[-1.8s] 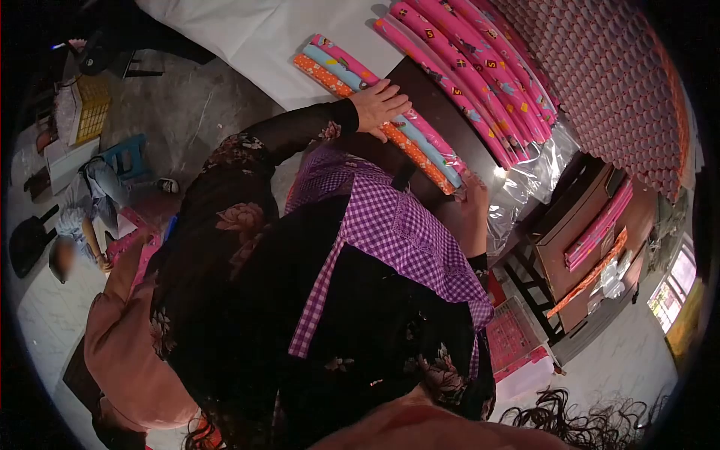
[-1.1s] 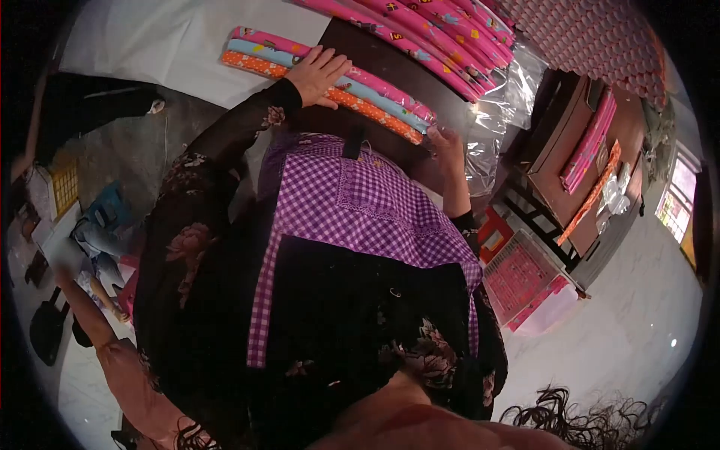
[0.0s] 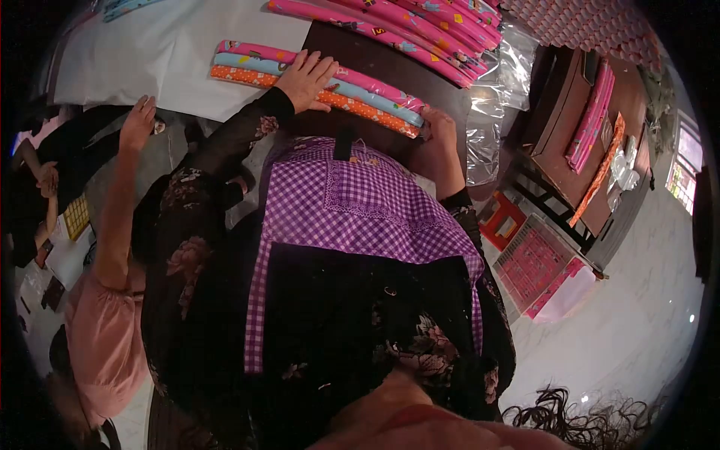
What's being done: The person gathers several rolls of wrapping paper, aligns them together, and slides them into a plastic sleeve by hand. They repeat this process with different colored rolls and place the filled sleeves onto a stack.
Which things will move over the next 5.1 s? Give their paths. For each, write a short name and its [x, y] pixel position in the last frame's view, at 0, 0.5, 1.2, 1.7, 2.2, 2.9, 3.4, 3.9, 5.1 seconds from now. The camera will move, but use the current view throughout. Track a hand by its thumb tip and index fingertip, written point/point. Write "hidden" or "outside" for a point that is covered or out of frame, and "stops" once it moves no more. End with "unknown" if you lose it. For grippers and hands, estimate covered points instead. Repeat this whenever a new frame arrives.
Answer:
pack of pink, blue and orange wrapping paper rolls in a clear sleeve: [324, 82] [325, 82] [320, 77] [326, 80] [328, 84] [328, 80] [326, 79] [326, 77] [315, 62]
left hand: [326, 110]/[336, 62] [328, 108]/[336, 64] [328, 110]/[336, 65] [329, 111]/[337, 64] [330, 111]/[341, 64] [378, 132]/[397, 85] [236, 40]/[221, 38] [231, 42]/[228, 34] [255, 53]/[247, 39]
right hand: [426, 108]/[424, 113] [422, 106]/[424, 112] [417, 121]/[420, 126] [453, 135]/[450, 146] [419, 147]/[435, 107] [422, 128]/[431, 110] [419, 126]/[429, 121] [420, 126]/[427, 120] [404, 129]/[407, 121]

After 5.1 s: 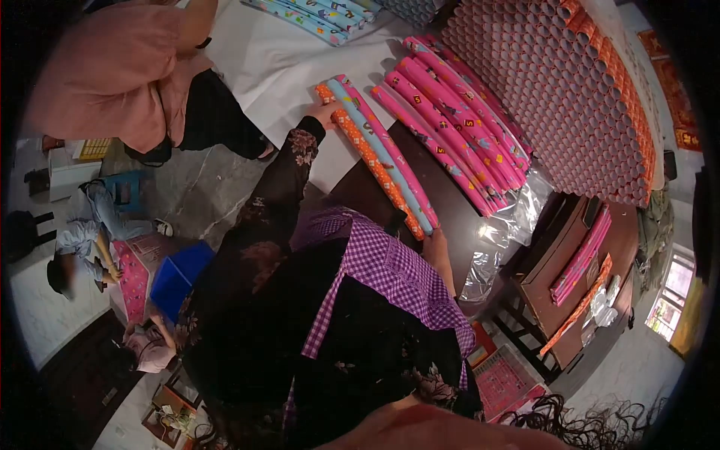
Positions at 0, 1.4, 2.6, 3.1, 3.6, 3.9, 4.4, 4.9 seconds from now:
left hand: [342, 121]/[340, 106] [360, 106]/[360, 85] [384, 187]/[411, 152] [411, 189]/[425, 152] [454, 428]/[513, 412] [439, 427]/[501, 413] [444, 218]/[457, 204] [367, 182]/[366, 155]
right hand: [428, 235]/[432, 230] [430, 234]/[433, 231] [433, 225]/[439, 221] [432, 224]/[439, 220] [428, 224]/[432, 219] [433, 223]/[439, 217] [430, 225]/[440, 216] [434, 226]/[440, 222]

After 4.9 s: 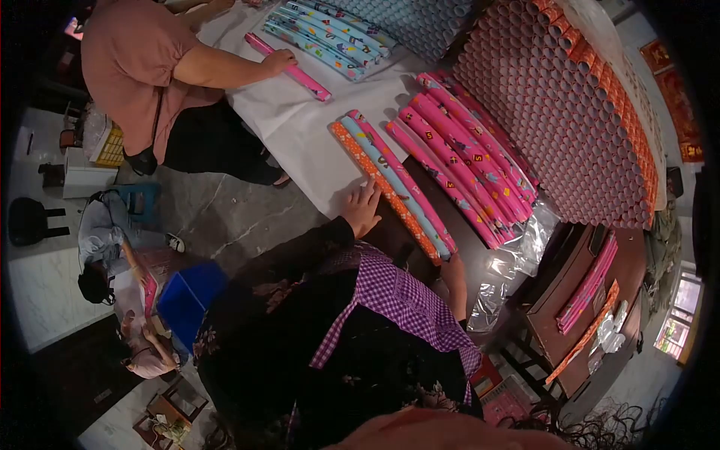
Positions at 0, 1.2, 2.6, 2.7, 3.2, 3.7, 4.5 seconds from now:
left hand: [379, 215]/[379, 188] [380, 210]/[373, 198] [370, 148]/[371, 132] [370, 158]/[372, 141] [377, 181]/[381, 164] [400, 232]/[427, 199] [405, 233]/[432, 200]

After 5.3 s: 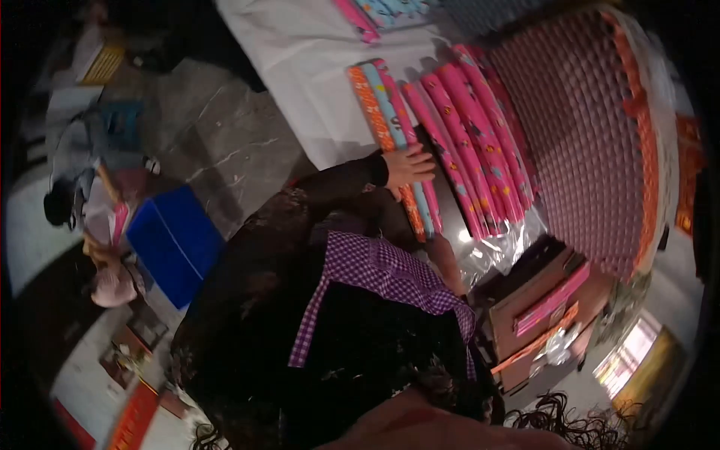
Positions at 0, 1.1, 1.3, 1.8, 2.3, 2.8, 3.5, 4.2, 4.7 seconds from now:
pack of pink, blue and orange wrapping paper rolls in a clear sleeve: [403, 146] [414, 165] [413, 166] [412, 163] [425, 189] [457, 229] [498, 283] stops
left hand: [395, 201]/[433, 175] [401, 196]/[440, 183] [398, 196]/[437, 182] [396, 196]/[437, 182] [378, 138]/[387, 158] [460, 209]/[469, 217] [509, 273]/[505, 275] [492, 270]/[498, 261] [491, 286]/[506, 283]
right hand: [425, 241]/[428, 237] [424, 246]/[426, 244] [419, 251]/[423, 248] [421, 245]/[418, 246] [430, 286]/[424, 284] [424, 316]/[420, 313] [439, 315]/[434, 312] [441, 308]/[434, 307] [443, 308]/[436, 308]

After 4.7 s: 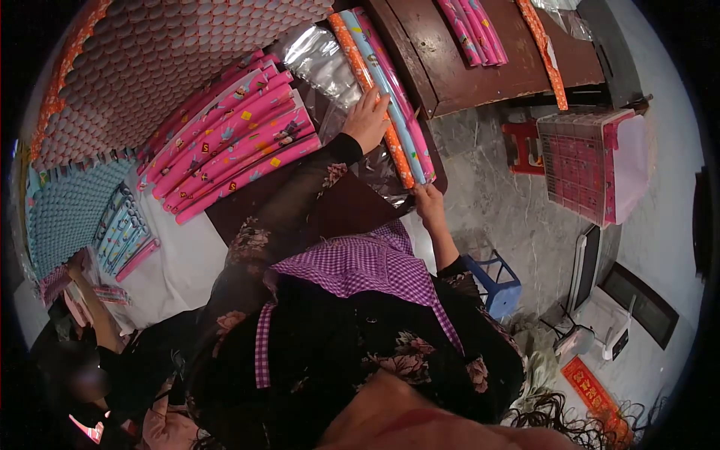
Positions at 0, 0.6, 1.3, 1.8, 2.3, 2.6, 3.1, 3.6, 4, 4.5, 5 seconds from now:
pack of pink, blue and orange wrapping paper rolls in a clear sleeve: [388, 99] [391, 115] [274, 221] [265, 219] stops
left hand: [386, 118]/[385, 93] [357, 82]/[365, 78] [204, 239]/[201, 227] [246, 232]/[231, 219] [255, 227]/[241, 210] unknown
right hand: [416, 183]/[413, 191] [432, 225]/[431, 230] [383, 212]/[389, 215] [358, 189]/[363, 185] [425, 161]/[421, 160] [385, 185]/[389, 179] [386, 178]/[384, 175] [380, 191]/[371, 189] [382, 202]/[380, 174] [396, 168]/[398, 164] [371, 200]/[369, 176]

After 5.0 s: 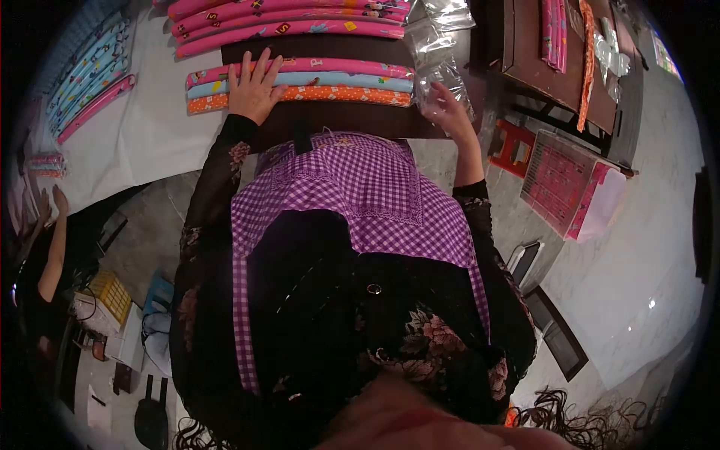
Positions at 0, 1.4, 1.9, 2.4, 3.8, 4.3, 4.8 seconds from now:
right hand: [427, 108]/[431, 87] [445, 96]/[439, 92] [415, 93]/[413, 90] [421, 89]/[419, 93] [414, 91]/[414, 88] [411, 85]/[412, 88] [413, 82]/[412, 88]

